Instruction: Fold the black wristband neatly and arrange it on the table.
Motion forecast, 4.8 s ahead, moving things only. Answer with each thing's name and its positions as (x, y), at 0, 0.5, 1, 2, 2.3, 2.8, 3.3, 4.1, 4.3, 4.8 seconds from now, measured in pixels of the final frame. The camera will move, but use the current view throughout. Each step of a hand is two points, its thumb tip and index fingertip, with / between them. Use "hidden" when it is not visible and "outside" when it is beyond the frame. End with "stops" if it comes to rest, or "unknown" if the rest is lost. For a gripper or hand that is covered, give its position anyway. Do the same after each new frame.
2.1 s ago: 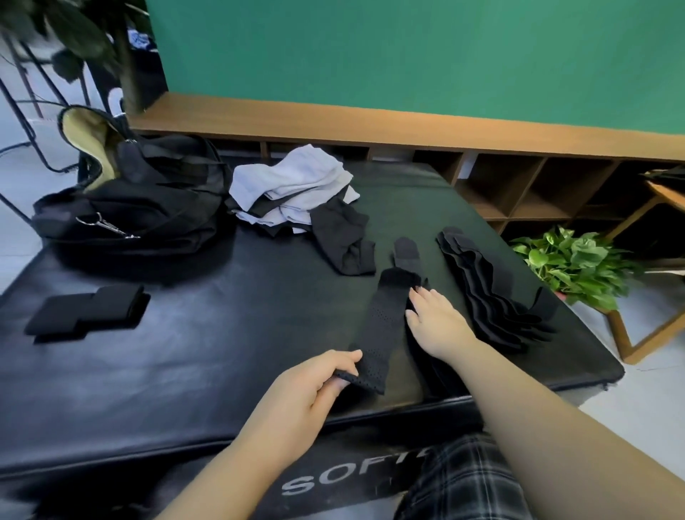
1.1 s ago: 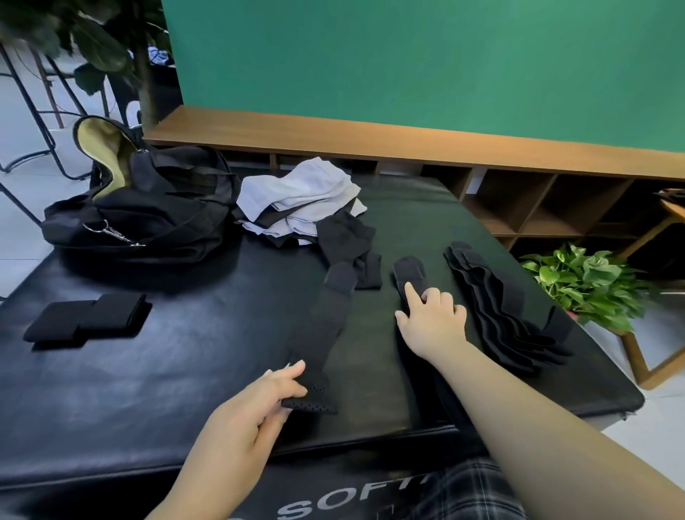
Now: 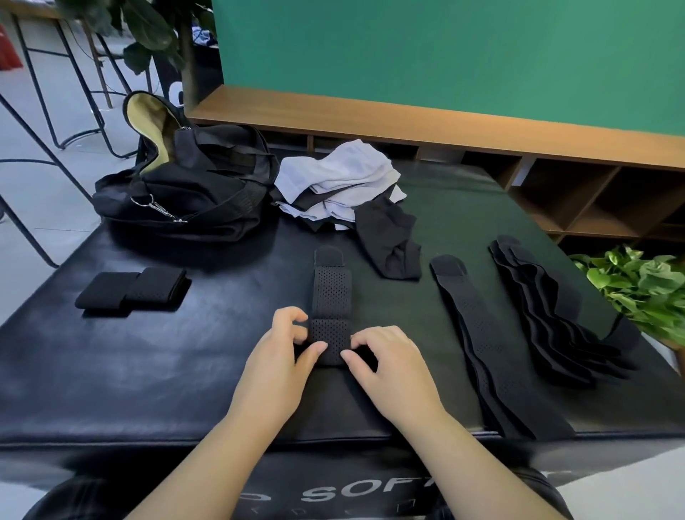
black perforated wristband: (331, 311) (333, 305) (327, 294) (326, 312) (327, 312) (328, 309) (326, 316) (324, 322) (323, 319) (322, 312)
left hand: (323, 342)/(305, 319) (334, 354)/(316, 336) (328, 370)/(319, 341) (312, 345)/(296, 331) (318, 353)/(312, 347) (310, 354)/(317, 323) (311, 346)/(305, 328) (317, 356)/(310, 327) (307, 353)/(310, 323) (303, 349)/(311, 326)
right hand: (341, 350)/(346, 346) (339, 350)/(342, 332) (337, 326)/(326, 298) (344, 341)/(352, 297) (344, 343)/(335, 303) (347, 354)/(333, 313) (346, 348)/(345, 361) (344, 355)/(339, 325) (344, 349)/(335, 315) (316, 328)/(348, 264)

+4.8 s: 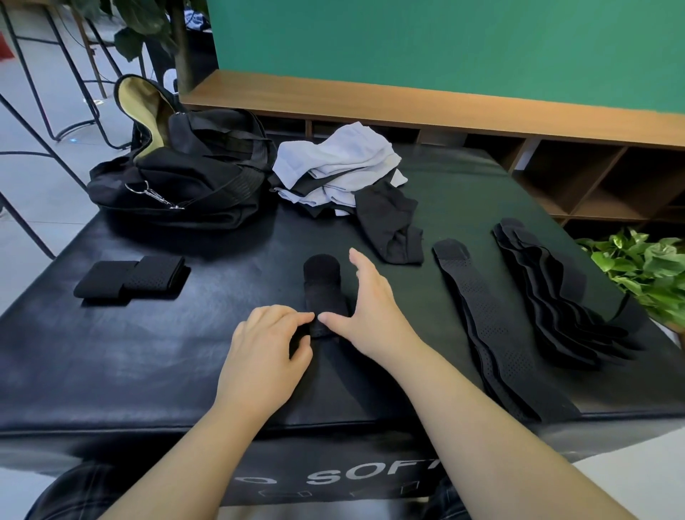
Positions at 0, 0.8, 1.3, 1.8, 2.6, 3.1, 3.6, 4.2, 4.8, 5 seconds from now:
black perforated wristband: (323, 298) (321, 315) (320, 316) (273, 320) (203, 283) (186, 275) stops
left hand: (305, 335)/(312, 312) (311, 337)/(308, 322) (316, 342)/(316, 321) (260, 352)/(261, 338) (183, 310)/(155, 278) (175, 309)/(152, 274) (194, 317)/(184, 293) (326, 349)/(309, 307) (344, 371)/(335, 331) (343, 375)/(338, 333)
right hand: (318, 313)/(349, 249) (343, 315)/(327, 300) (343, 340)/(323, 304) (296, 350)/(271, 329) (217, 314)/(208, 280) (202, 309)/(189, 275) (243, 319)/(237, 276) (369, 332)/(373, 289) (509, 394)/(504, 357) (514, 414)/(519, 364)

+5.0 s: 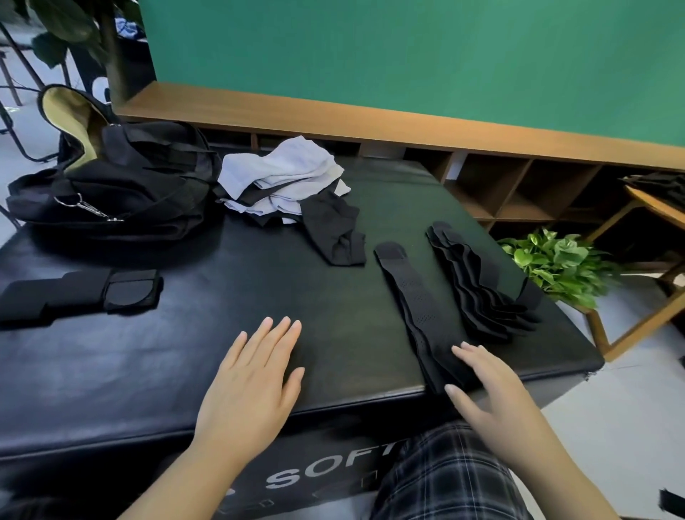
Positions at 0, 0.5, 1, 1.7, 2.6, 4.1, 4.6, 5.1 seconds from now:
black perforated wristband: (423, 313) (422, 309) (386, 310) (341, 334) (323, 341) (283, 328) stops
left hand: (294, 369)/(288, 333) (292, 374)/(288, 339) (298, 374)/(304, 333) (314, 386)/(333, 378) (278, 396)/(295, 387) (262, 392)/(280, 384) (278, 384)/(285, 362) (276, 367)/(262, 335)
right hand: (444, 385)/(447, 343) (466, 371)/(450, 353) (419, 368)/(409, 346) (354, 384)/(345, 344) (328, 267)/(329, 255) (282, 314)/(275, 288) (309, 312)/(299, 286) (313, 371)/(302, 325)

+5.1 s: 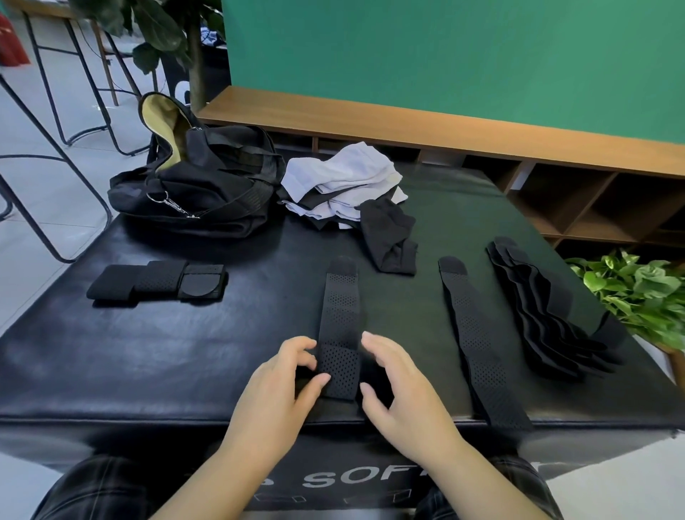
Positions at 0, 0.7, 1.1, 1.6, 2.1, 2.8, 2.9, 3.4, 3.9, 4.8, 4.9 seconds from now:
black perforated wristband: (339, 335) (339, 329) (337, 321) (331, 306) (335, 301) (334, 309) (334, 312) (337, 317) (336, 313) (333, 329) (334, 330)
left hand: (326, 373)/(315, 340) (330, 391)/(324, 359) (330, 364)/(324, 348) (318, 339)/(310, 339) (313, 335)/(318, 305) (313, 341)/(321, 324) (314, 339)/(319, 322) (315, 343)/(315, 340) (313, 346)/(317, 318) (317, 340)/(322, 326) (316, 339)/(312, 332)
right hand: (363, 383)/(356, 335) (347, 396)/(341, 350) (353, 359)/(340, 346) (344, 344)/(353, 333) (347, 340)/(342, 319) (343, 338)/(338, 329) (345, 339)/(338, 329) (344, 345)/(352, 337) (345, 342)/(346, 313) (345, 339)/(344, 336) (346, 341)/(359, 343)

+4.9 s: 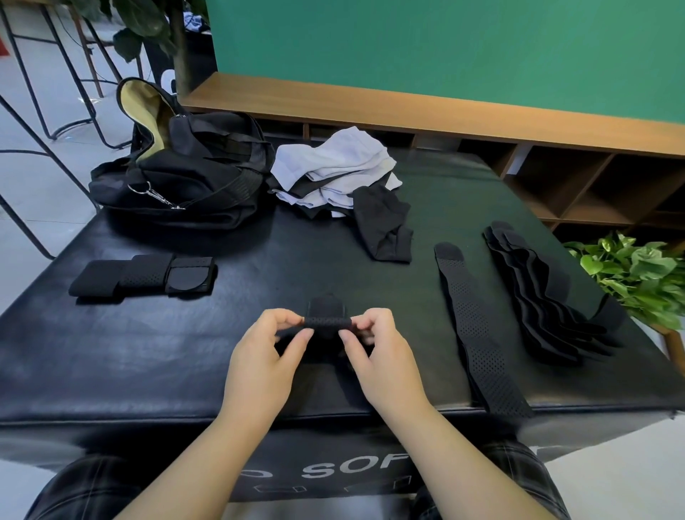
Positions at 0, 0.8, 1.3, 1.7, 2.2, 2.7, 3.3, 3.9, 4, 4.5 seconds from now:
black perforated wristband: (326, 321) (326, 316) (321, 321) (300, 325) (260, 301) (232, 280) (221, 271) stops
left hand: (309, 330)/(304, 323) (305, 344)/(306, 315) (302, 348)/(302, 321) (282, 353)/(286, 327) (233, 329)/(242, 309) (212, 307)/(192, 277) (215, 302)/(179, 268) (285, 342)/(269, 302) (304, 348)/(287, 310) (342, 370)/(326, 333)
right hand: (341, 331)/(354, 334) (340, 335)/(338, 315) (342, 340)/(327, 324) (324, 344)/(304, 322) (280, 322)/(265, 292) (251, 300)/(242, 273) (240, 299)/(236, 261) (315, 321)/(319, 276) (336, 323)/(344, 280) (440, 345)/(439, 310)

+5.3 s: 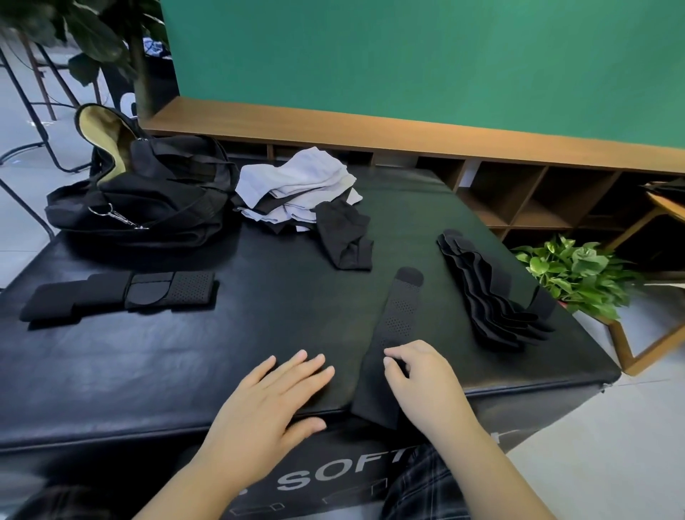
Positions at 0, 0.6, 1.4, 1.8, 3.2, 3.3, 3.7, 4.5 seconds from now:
black perforated wristband: (390, 338) (371, 354) (302, 342) (296, 332) (295, 321) (295, 321) (291, 316) (289, 317)
left hand: (324, 417)/(328, 372) (317, 414)/(341, 390) (312, 428)/(306, 413) (291, 402)/(298, 384) (292, 379)/(288, 362) (299, 393)/(289, 361) (290, 371)/(279, 357) (273, 360)/(270, 362)
right hand: (387, 354)/(380, 344) (371, 342)/(383, 314) (299, 341)/(284, 316) (290, 316)/(279, 294) (310, 370)/(309, 354) (313, 370)/(306, 350) (316, 367)/(302, 341) (310, 360)/(316, 349)

